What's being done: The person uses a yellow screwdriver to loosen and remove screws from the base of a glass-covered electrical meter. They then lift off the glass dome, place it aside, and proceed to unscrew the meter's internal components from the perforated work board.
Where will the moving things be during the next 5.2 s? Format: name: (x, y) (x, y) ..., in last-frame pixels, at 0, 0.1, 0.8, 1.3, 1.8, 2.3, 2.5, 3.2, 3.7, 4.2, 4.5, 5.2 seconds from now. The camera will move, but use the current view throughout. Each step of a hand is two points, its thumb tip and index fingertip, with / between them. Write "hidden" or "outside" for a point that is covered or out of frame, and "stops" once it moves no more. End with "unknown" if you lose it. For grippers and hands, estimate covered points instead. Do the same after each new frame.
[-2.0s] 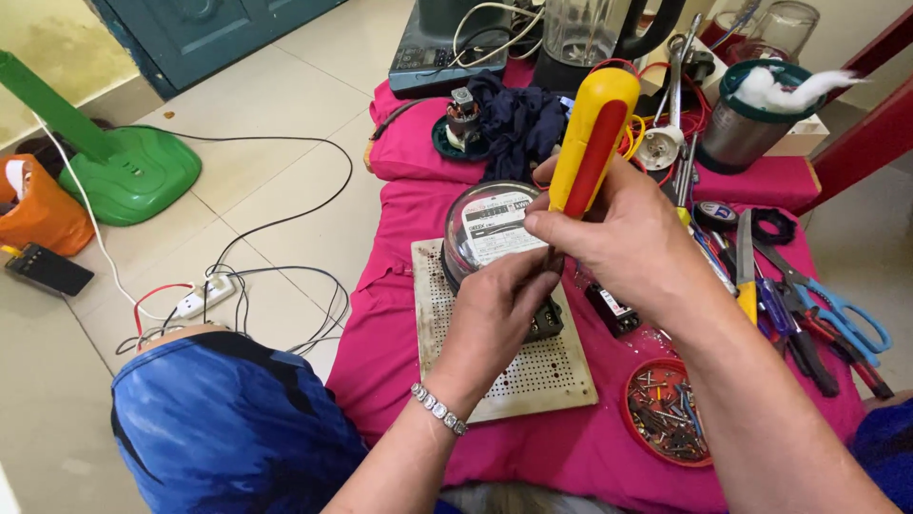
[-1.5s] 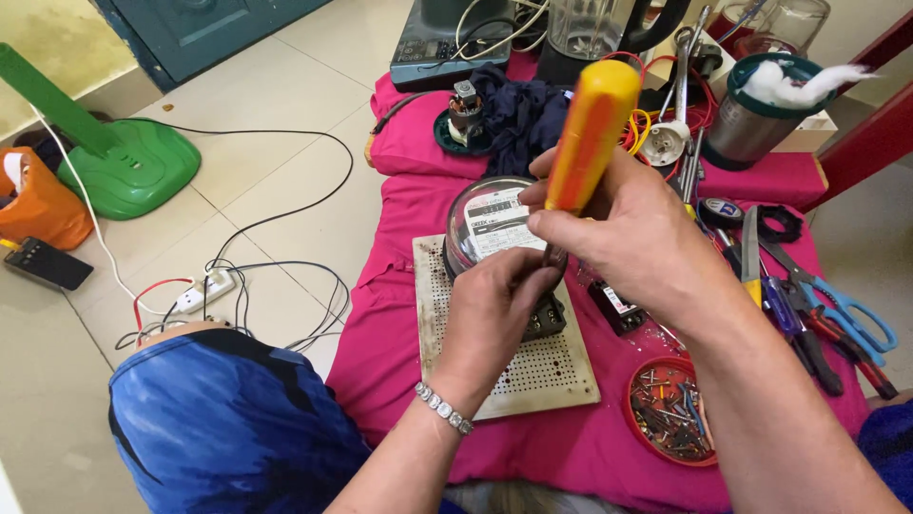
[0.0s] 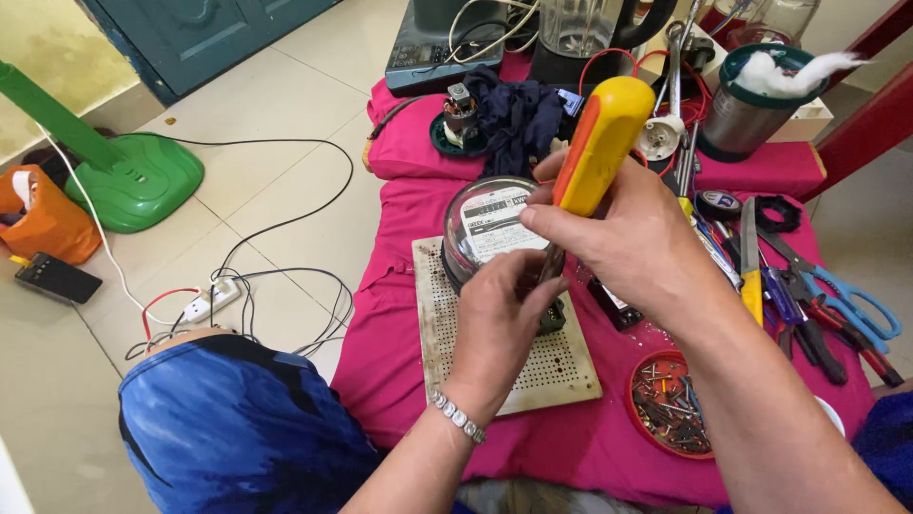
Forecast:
yellow and red screwdriver: (586, 177) (593, 176) (731, 212) (684, 268) (732, 280) (752, 287) (712, 282) (590, 284) (593, 284) (604, 284) (598, 279) (590, 275)
glass-domed electric meter: (499, 240) (499, 240) (499, 240) (499, 240) (499, 240) (499, 240) (499, 240) (501, 241) (516, 245) (525, 241) (517, 243) (498, 242)
left hand: (560, 288)/(548, 266) (552, 291)/(549, 266) (544, 318)/(539, 300) (582, 302)/(582, 287) (631, 350)/(633, 336) (660, 382)/(679, 350) (566, 310)/(549, 264) (411, 253)/(402, 262) (432, 291)/(415, 295) (435, 272)/(432, 292) (426, 282)/(428, 302) (430, 302)/(402, 324)
right hand: (536, 220)/(543, 182) (548, 221)/(551, 189) (688, 219)/(697, 197) (644, 263)/(647, 251) (692, 266)/(698, 255) (728, 249)/(716, 256) (683, 251)/(679, 248) (560, 246)/(561, 260) (561, 248)/(569, 263) (573, 248)/(577, 260) (568, 246)/(573, 256) (549, 247)/(567, 256)

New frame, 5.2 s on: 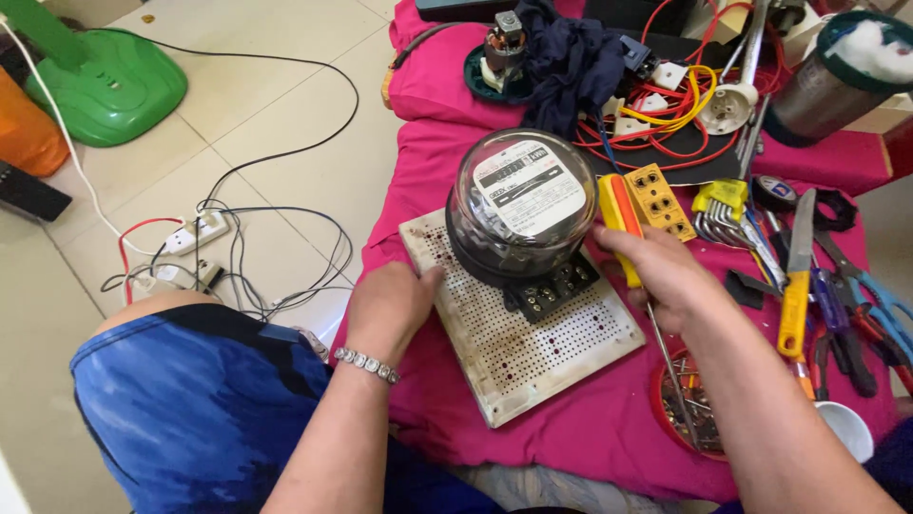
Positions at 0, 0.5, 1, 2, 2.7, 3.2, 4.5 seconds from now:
yellow and red screwdriver: (631, 263) (621, 284) (594, 246) (609, 285) (595, 230) (610, 240) (607, 251)
glass-domed electric meter: (521, 211) (516, 214) (499, 239) (492, 238) (490, 243) (500, 235) (500, 235)
left hand: (442, 274)/(408, 295) (450, 150)/(462, 172) (430, 215)/(420, 218) (421, 173)/(416, 198) (407, 226)/(431, 231) (425, 217)/(424, 219) (463, 221)/(431, 220)
right hand: (589, 228)/(604, 238) (595, 230)/(593, 242) (553, 215)/(558, 214) (584, 244)/(583, 251) (556, 203)/(570, 204) (562, 204)/(577, 215) (572, 217)/(583, 223)

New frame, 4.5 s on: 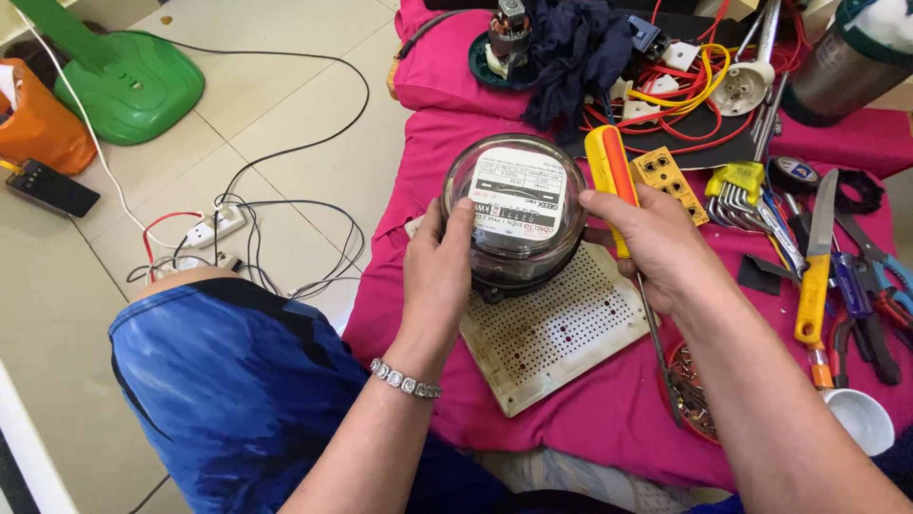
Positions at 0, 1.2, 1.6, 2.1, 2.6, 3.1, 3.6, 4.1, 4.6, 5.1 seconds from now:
yellow and red screwdriver: (621, 228) (626, 228) (683, 186) (632, 205) (627, 202) (678, 133) (674, 133) (679, 129) (658, 125) (613, 114)
glass-domed electric meter: (512, 213) (529, 204) stops
left hand: (474, 196)/(444, 198) (455, 220)/(443, 231) (469, 265)/(459, 249) (476, 258)/(456, 240) (473, 261)/(452, 241) (484, 268)/(474, 243) (537, 298)/(537, 283) (537, 299)/(536, 283) (537, 299)/(536, 284) (560, 272)/(546, 244)
right hand: (585, 194)/(596, 201) (610, 162)/(590, 192) (663, 130)/(663, 139) (570, 189)/(611, 199) (564, 190)/(608, 199) (694, 81)/(673, 76) (662, 94)/(667, 74) (665, 94)/(668, 80) (635, 116)/(618, 102) (593, 128)/(560, 89)

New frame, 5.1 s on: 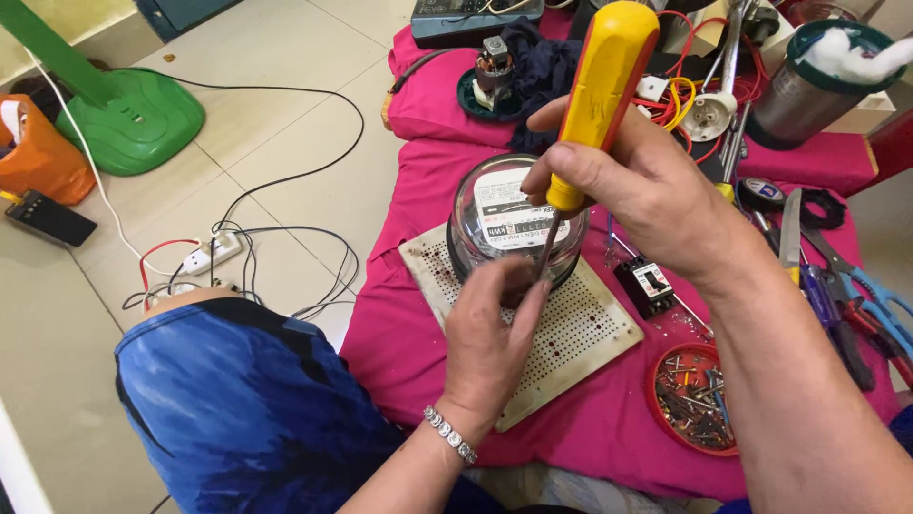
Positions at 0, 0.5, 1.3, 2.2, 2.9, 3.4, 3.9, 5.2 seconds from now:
yellow and red screwdriver: (582, 146) (575, 142) (569, 143) (583, 154) (566, 156) (623, 141) (602, 142) (574, 151)
left hand: (543, 289)/(528, 264) (558, 242)/(558, 218) (553, 261)/(556, 240) (545, 269)/(559, 234) (548, 272)/(551, 253) (561, 268)/(561, 254) (558, 266)/(545, 263) (553, 269)/(547, 240)
right hand: (564, 158)/(535, 124) (556, 171)/(524, 96) (601, 16)/(555, 138) (550, 164)/(526, 64) (566, 187)/(557, 113) (573, 188)/(590, 105) (552, 217)/(559, 160) (543, 244)/(548, 216)

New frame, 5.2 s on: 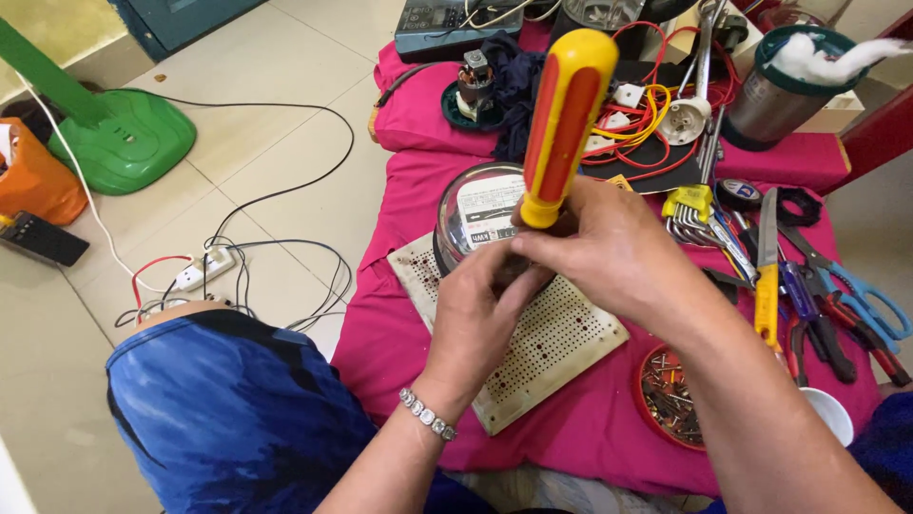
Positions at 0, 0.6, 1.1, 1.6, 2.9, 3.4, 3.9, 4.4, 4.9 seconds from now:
yellow and red screwdriver: (553, 160) (554, 172) (612, 158) (610, 168) (561, 143) (545, 173) (574, 152) (607, 156) (599, 170)
left hand: (538, 274)/(532, 246) (534, 280)/(518, 283) (520, 338)/(506, 319) (527, 320)/(515, 304) (522, 313)/(516, 306) (523, 311)/(517, 304) (524, 314)/(514, 305) (523, 315)/(518, 302) (522, 312)/(516, 296)
right hand: (527, 250)/(532, 223) (521, 257)/(523, 240) (565, 248)/(555, 212) (556, 240)/(561, 211) (538, 213)/(564, 108) (548, 220)/(532, 107) (557, 172)/(566, 111) (545, 167)/(594, 81) (554, 190)/(556, 85)

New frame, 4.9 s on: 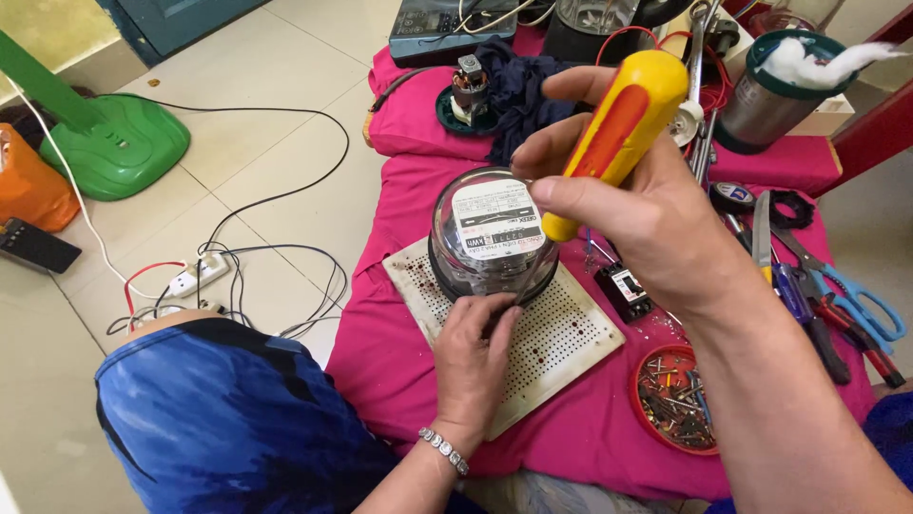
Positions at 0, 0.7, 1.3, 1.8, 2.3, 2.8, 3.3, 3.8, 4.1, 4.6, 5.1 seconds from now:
yellow and red screwdriver: (593, 171) (539, 163) (554, 160) (571, 164) (555, 155) (541, 160) (573, 158) (560, 165) (546, 162) (558, 160) (588, 148)
right hand: (548, 192)/(550, 87) (502, 196)/(538, 130) (543, 190)/(542, 108) (552, 187)/(562, 74) (539, 199)/(540, 84) (525, 194)/(537, 89) (536, 191)/(554, 101) (538, 223)/(518, 162) (513, 217)/(532, 153) (515, 213)/(521, 163) (541, 187)/(551, 133)

